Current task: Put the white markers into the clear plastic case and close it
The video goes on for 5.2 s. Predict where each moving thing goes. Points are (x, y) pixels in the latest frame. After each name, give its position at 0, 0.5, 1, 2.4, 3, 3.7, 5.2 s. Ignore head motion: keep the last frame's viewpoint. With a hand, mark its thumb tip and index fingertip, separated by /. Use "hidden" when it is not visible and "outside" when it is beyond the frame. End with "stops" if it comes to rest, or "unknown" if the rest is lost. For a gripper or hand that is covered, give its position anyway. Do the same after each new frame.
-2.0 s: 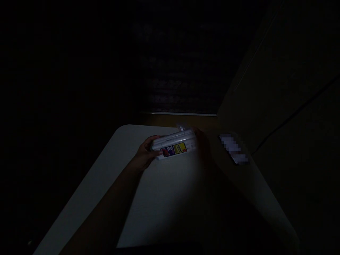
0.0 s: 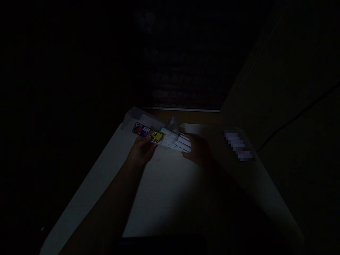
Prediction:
clear plastic marker case: (149, 130) (144, 129) (139, 127) hidden (127, 127) (127, 127) (140, 127)
bunch of white markers: (175, 141) (177, 143) (176, 144) (176, 148) (175, 152) (178, 153) (182, 152)
right hand: (183, 152)/(185, 134) (186, 154)/(184, 135) (186, 153)/(183, 139) (183, 170)/(181, 143) (175, 177)/(172, 145) (164, 181)/(167, 150) (165, 167)/(168, 141)

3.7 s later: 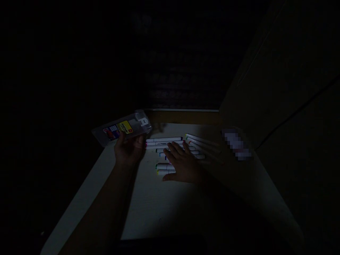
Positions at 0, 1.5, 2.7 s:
clear plastic marker case: (122, 128) (136, 128) (151, 127)
bunch of white markers: (175, 154) (179, 153) (180, 160)
left hand: (122, 131)/(127, 124) (134, 128)/(143, 124) (145, 138)/(147, 126)
right hand: (161, 182)/(164, 151) (162, 169)/(165, 142) (167, 137)/(177, 118)

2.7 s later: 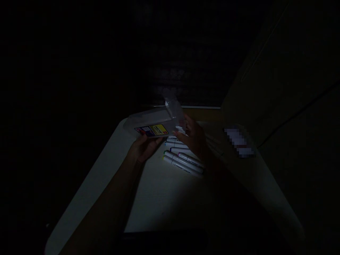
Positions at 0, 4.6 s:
clear plastic marker case: (154, 123) (154, 130)

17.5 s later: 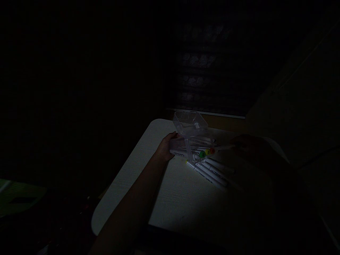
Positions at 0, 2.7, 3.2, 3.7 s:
white marker with blue cap: (224, 147) (196, 145) (195, 145) hidden

